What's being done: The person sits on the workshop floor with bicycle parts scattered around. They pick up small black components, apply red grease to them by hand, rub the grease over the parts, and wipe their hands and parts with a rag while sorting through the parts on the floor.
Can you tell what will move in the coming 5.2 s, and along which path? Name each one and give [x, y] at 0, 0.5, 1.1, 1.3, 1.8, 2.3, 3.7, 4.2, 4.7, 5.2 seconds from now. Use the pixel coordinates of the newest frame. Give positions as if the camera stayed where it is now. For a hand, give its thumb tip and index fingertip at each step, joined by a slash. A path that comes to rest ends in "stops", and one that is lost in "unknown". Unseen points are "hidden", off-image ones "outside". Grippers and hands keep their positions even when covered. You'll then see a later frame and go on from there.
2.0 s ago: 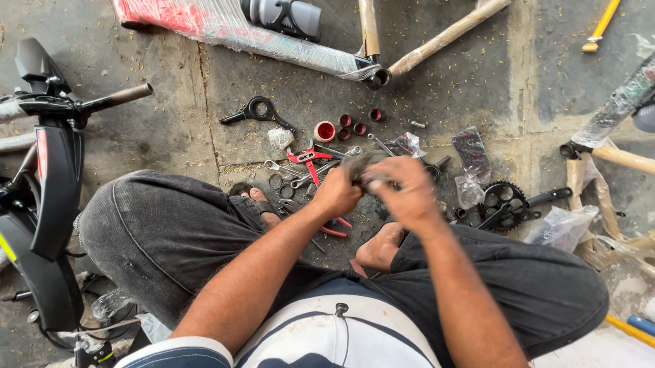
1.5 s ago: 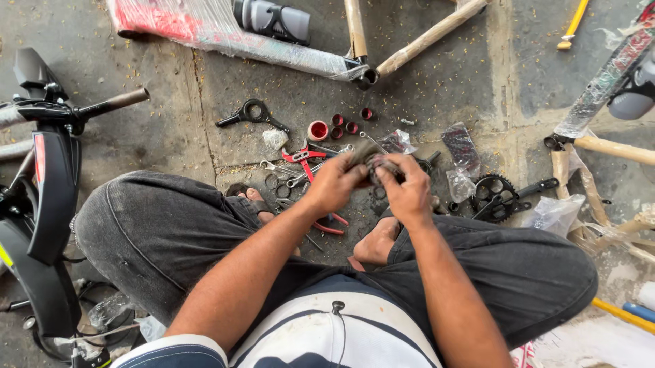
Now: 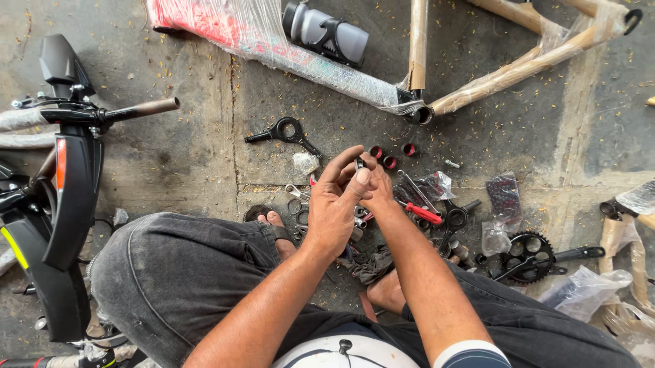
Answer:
small black bearing ring: [360, 164] [405, 195] [413, 229] [416, 232] [414, 243] [411, 241] [413, 251] [413, 248] [416, 242] [415, 243]
left hand: [363, 173]/[361, 148] [400, 217]/[410, 168] [403, 248]/[421, 204] [404, 249]/[422, 206] [401, 251]/[424, 215] [402, 258]/[422, 213] [404, 259]/[421, 219] [405, 260]/[422, 217] [406, 260]/[420, 218] [405, 256]/[420, 222]
right hand: [343, 173]/[354, 154] [423, 234]/[437, 207] [428, 251]/[425, 235] [421, 271]/[456, 250] [417, 276]/[450, 278] [409, 273]/[437, 277] [395, 309]/[465, 278] [381, 298]/[435, 296] [415, 273]/[428, 240] [410, 296]/[459, 254]

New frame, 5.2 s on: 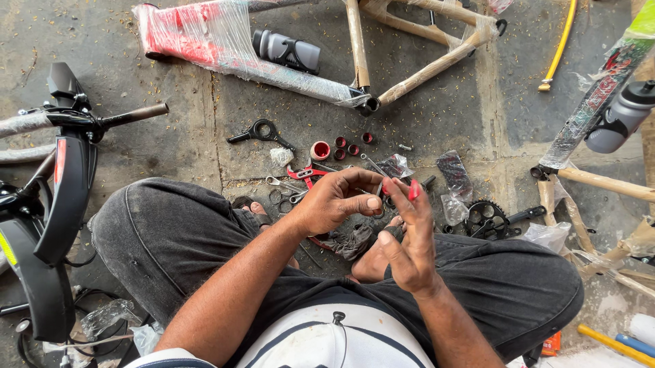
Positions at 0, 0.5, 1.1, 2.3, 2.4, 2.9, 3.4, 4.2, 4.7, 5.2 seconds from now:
small black bearing ring: [382, 190] [379, 190] [382, 192] [384, 195] [385, 195] [383, 195] [383, 195] [384, 196] [379, 201] [390, 161]
left hand: [376, 203]/[384, 181] [376, 208]/[385, 175] [377, 207]/[384, 177] [378, 210]/[387, 181] [379, 210]/[388, 183] [376, 204]/[387, 185] [378, 213]/[389, 179] [376, 203]/[389, 189] [374, 201]/[386, 183] [316, 140]/[323, 139]
right hand: [385, 235]/[415, 183] [380, 234]/[408, 196] [386, 220]/[390, 185] [386, 234]/[399, 185] [383, 233]/[394, 184] [386, 242]/[415, 188] [379, 240]/[412, 196] [365, 237]/[401, 204] [372, 233]/[423, 191] [377, 174]/[413, 130]

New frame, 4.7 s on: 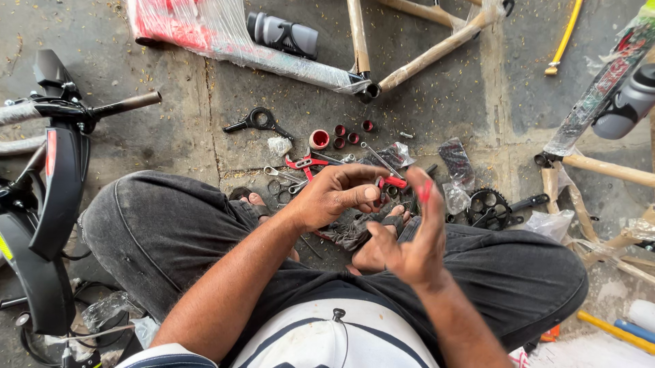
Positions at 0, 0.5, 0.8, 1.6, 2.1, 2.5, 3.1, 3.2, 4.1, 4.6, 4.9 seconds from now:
small black bearing ring: [380, 191] [391, 149] [388, 152] [378, 138] stops
left hand: [374, 191]/[387, 172] [314, 128]/[322, 127] [320, 144]/[323, 142] [345, 157]/[344, 155] [339, 145]/[337, 140] [376, 168]/[380, 152] [375, 183]/[381, 155] [373, 180]/[380, 153] [378, 186]/[386, 163] [380, 197]/[390, 164] [379, 192]/[388, 164]
right hand: [373, 223]/[425, 180] [378, 163]/[415, 116] [376, 162]/[397, 118] [382, 202]/[398, 168] [383, 198]/[379, 163] [374, 184]/[432, 144] [360, 216]/[403, 166] [365, 215]/[405, 166] [377, 216]/[414, 173] [381, 215]/[414, 174] [384, 214]/[417, 183]

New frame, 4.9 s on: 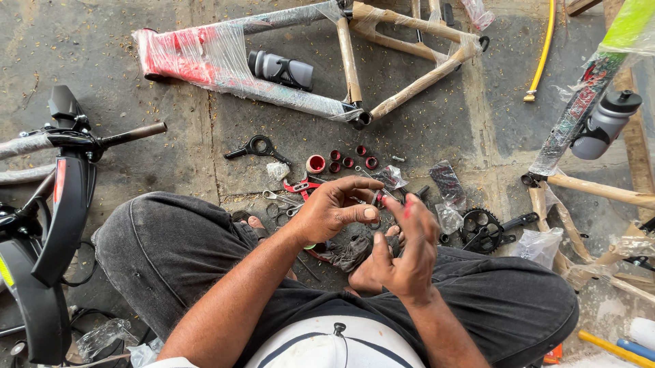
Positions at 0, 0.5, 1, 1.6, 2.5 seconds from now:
small black bearing ring: [377, 200] [381, 196] [370, 172] [370, 196] [372, 198]
left hand: [373, 214]/[381, 187] [372, 209]/[378, 187] [364, 177]/[371, 161] [364, 212]/[370, 178] [365, 211]/[373, 187]
right hand: [378, 235]/[408, 204] [369, 235]/[407, 197] [365, 189]/[389, 166] [425, 233]/[386, 180] [389, 268]/[407, 189]

